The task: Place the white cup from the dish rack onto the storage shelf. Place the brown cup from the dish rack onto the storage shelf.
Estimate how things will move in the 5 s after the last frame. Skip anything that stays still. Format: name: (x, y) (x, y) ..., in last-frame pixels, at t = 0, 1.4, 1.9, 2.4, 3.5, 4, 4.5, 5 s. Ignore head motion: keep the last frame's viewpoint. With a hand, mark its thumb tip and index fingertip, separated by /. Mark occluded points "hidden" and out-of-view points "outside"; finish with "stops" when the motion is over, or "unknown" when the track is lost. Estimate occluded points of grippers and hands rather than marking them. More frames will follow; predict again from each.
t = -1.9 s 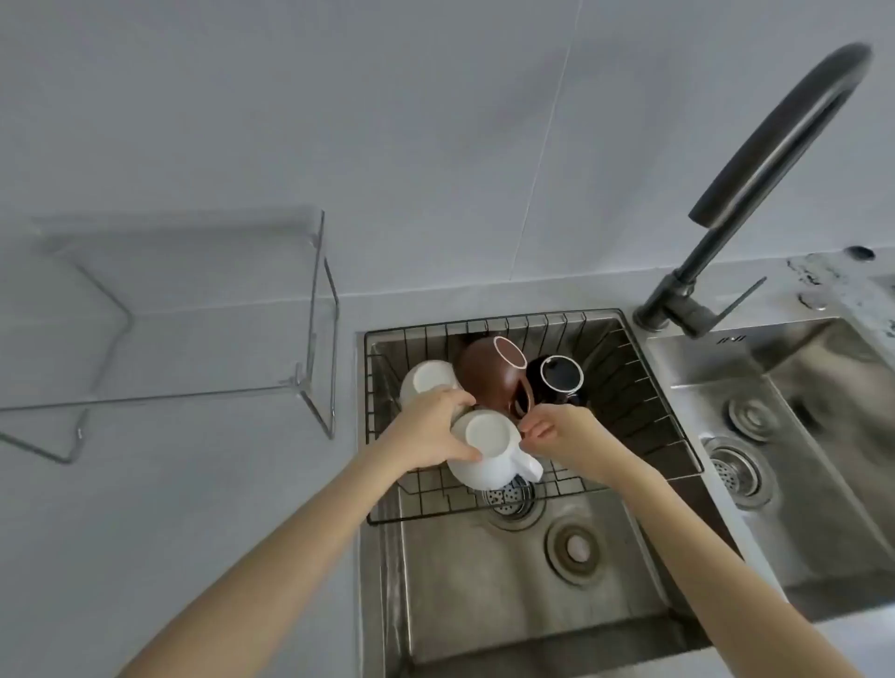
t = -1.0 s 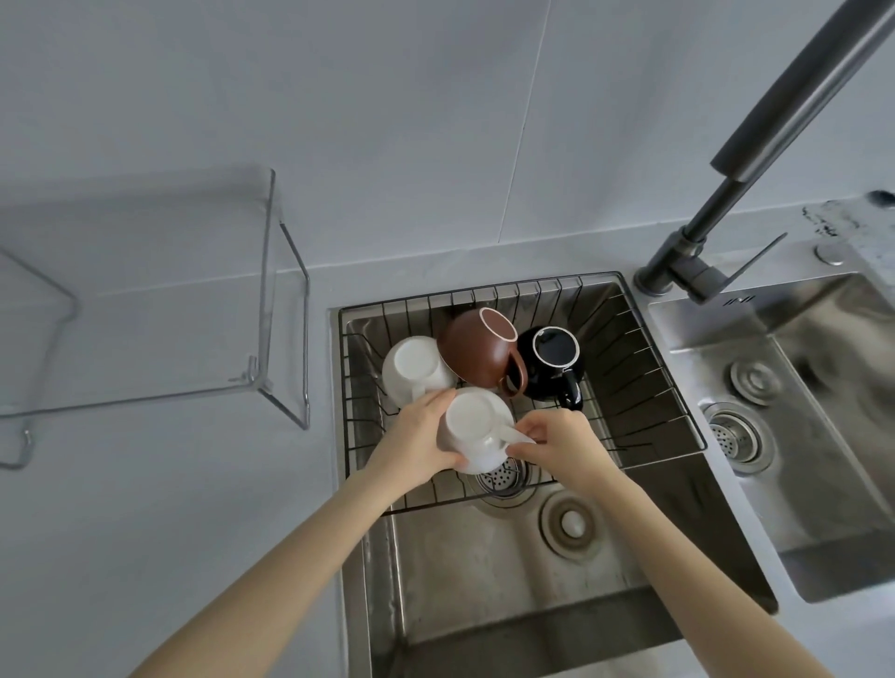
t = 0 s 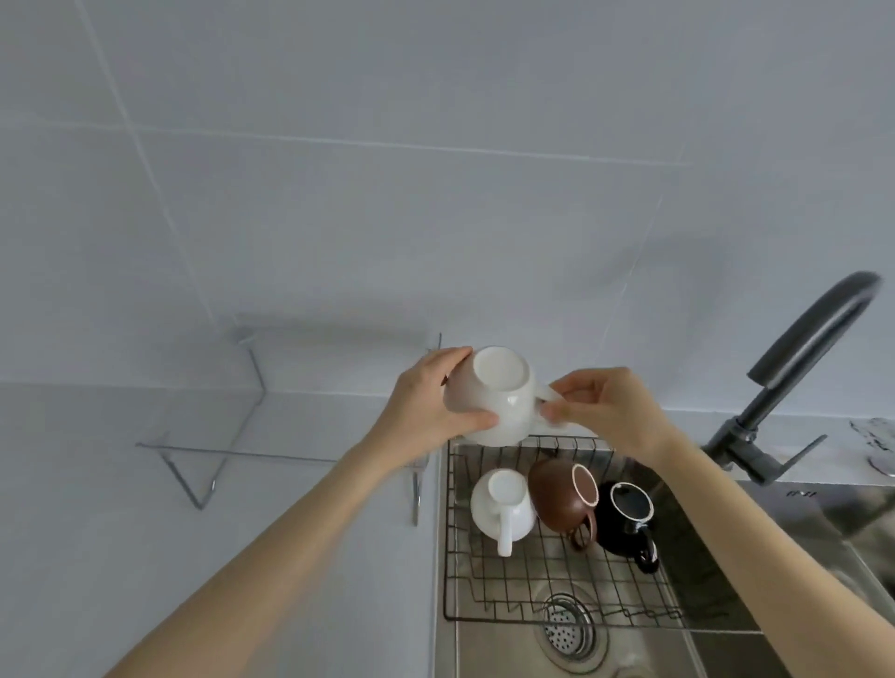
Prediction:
white cup: (494, 397) (381, 348) stops
brown cup: (564, 495) (564, 495) (564, 495) (568, 488) (536, 383) (370, 383) (364, 408) (364, 410)
left hand: (499, 422)/(474, 348) (390, 371)/(373, 328) (530, 401)/(526, 350) (568, 513)/(558, 451) (543, 417)/(529, 336) (370, 419)/(353, 343) (352, 449)/(343, 375) (379, 427)/(358, 357)
right hand: (538, 411)/(541, 405) (414, 351)/(410, 338) (562, 405)/(556, 395) (590, 537)/(601, 527) (571, 414)/(569, 409) (413, 398)/(410, 393) (396, 424)/(398, 419) (422, 399)/(416, 401)

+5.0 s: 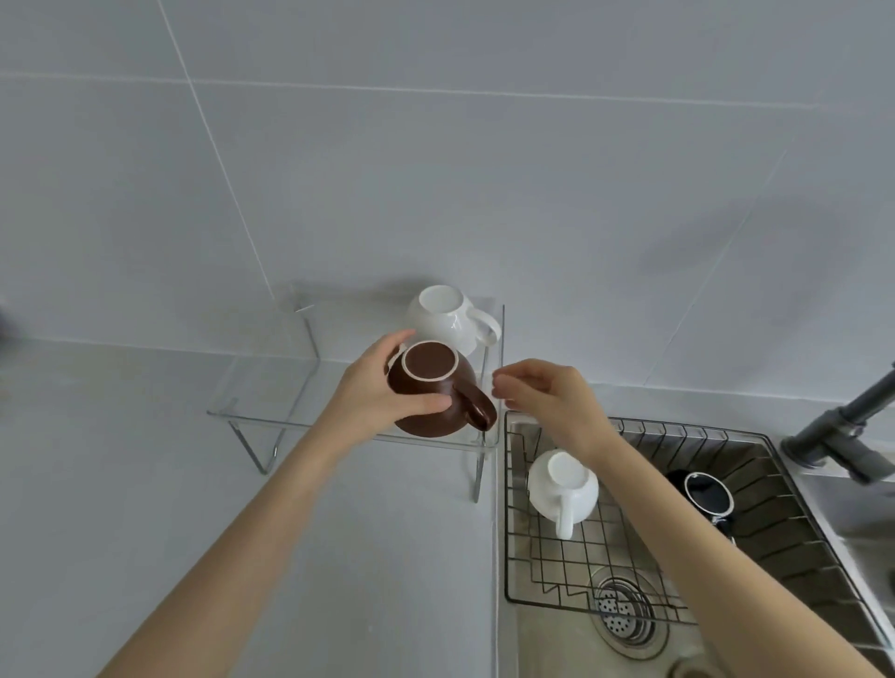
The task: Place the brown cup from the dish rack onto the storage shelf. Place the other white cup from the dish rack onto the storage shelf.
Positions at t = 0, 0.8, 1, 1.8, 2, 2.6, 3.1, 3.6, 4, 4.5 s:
white cup: (562, 485) (569, 483) (565, 487) (597, 421) (595, 344) (365, 264) (333, 309) stops
left hand: (454, 410)/(428, 333) (569, 454)/(568, 443) (569, 451)/(565, 459) (590, 374)/(594, 375) (582, 290)/(590, 294) (323, 223)/(331, 224) (298, 281)/(303, 286) (298, 285)/(308, 293) (303, 272)/(305, 294) (612, 318)/(619, 294)
right hand: (497, 381)/(490, 382) (574, 504)/(571, 506) (564, 509)/(563, 508) (605, 447)/(607, 444) (610, 377)/(607, 374) (351, 288)/(356, 293) (328, 324)/(332, 339) (326, 322)/(326, 339) (336, 325)/(341, 317) (674, 328)/(662, 310)

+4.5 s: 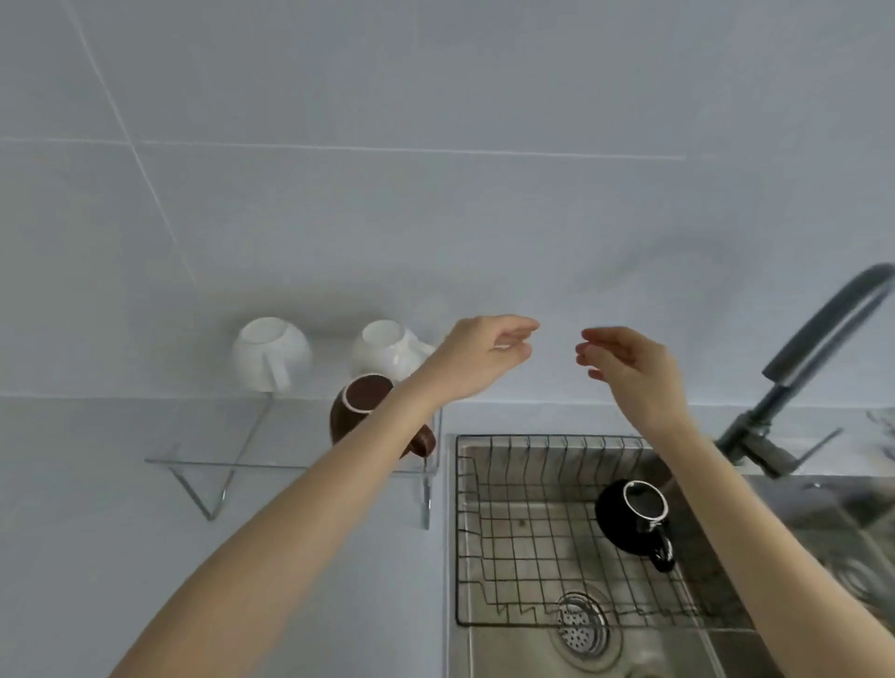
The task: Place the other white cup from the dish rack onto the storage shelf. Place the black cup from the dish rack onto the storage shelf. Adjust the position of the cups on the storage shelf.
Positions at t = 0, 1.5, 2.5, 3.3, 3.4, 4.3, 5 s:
black cup: (632, 516) (637, 462) (228, 360) (219, 409) (218, 413) (211, 409) (211, 409)
left hand: (531, 345)/(538, 323) (641, 491)/(622, 429) (235, 398)/(207, 335) (232, 430)/(199, 397) (232, 434)/(197, 401) (244, 325)/(259, 318) (240, 326)/(246, 329)
right hand: (586, 352)/(575, 336) (668, 479)/(670, 481) (268, 356)/(268, 364) (254, 401)/(259, 402) (254, 404)/(255, 405) (273, 363)/(297, 358) (292, 350)/(298, 352)

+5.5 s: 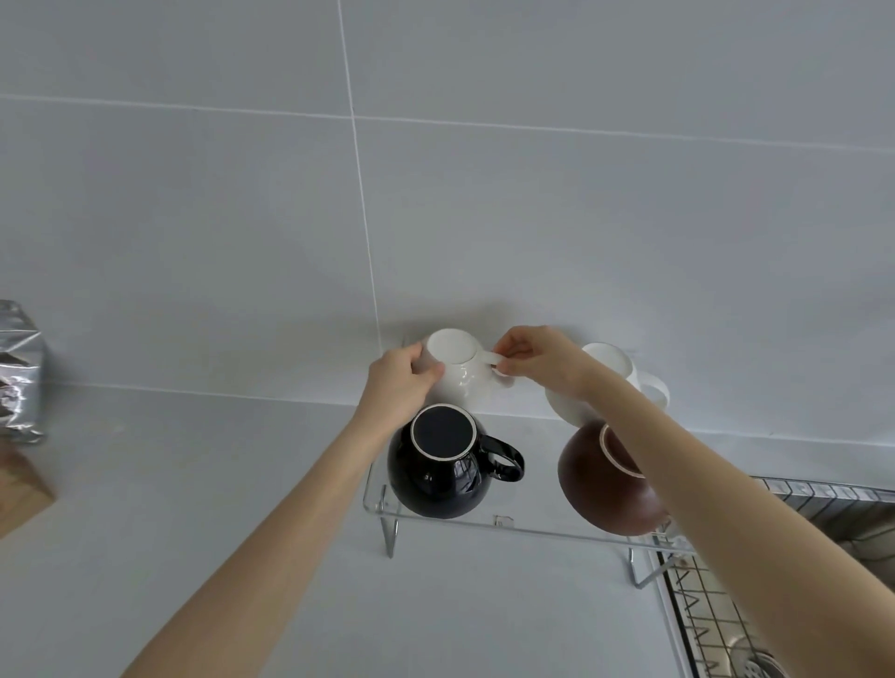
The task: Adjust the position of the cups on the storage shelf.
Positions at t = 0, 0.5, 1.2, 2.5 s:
white cup: (596, 382) (596, 382) (601, 381) (621, 388)
left hand: (438, 363)/(423, 379) (480, 336)/(461, 337) (610, 410)/(590, 377) (618, 512)/(635, 440)
right hand: (503, 372)/(494, 360) (550, 345)/(533, 327) (665, 383)/(655, 373) (691, 503)/(679, 482)

